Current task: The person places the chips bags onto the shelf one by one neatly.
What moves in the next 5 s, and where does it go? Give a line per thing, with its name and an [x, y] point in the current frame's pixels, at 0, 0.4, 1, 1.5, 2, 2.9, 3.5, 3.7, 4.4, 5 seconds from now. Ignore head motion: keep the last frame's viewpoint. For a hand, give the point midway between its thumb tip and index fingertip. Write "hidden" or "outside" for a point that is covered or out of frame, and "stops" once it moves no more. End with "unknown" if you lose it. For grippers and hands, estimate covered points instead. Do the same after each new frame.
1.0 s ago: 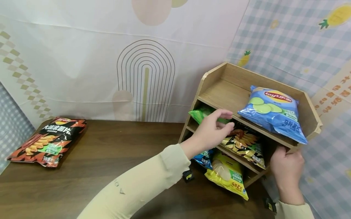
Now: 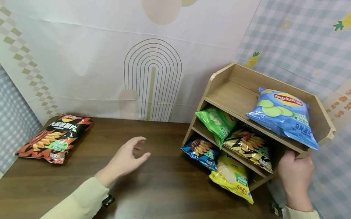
red and black chips bag: [56, 138] [56, 138] [56, 138] [59, 136] [58, 136] [74, 139] [95, 150] [97, 152] [103, 156] [103, 156]
left hand: [150, 146] [123, 142] [92, 128] [72, 127] [71, 135] [78, 138] [97, 148] [104, 152] [104, 148] [89, 153]

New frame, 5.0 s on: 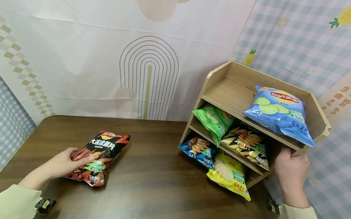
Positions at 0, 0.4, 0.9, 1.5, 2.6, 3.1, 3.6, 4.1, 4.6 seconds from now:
red and black chips bag: [99, 156] [100, 157] [96, 160] [98, 159] [121, 152] [142, 149] [170, 145] [199, 139] [224, 127]
left hand: [85, 153] [88, 157] [93, 162] [93, 160] [116, 153] [136, 148] [163, 142] [188, 136] [209, 124]

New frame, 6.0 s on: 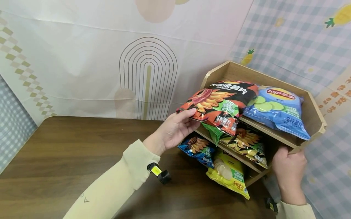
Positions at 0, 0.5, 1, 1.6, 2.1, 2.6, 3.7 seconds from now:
red and black chips bag: hidden [220, 105] [221, 106] [223, 102] [230, 90] [228, 92] [232, 89]

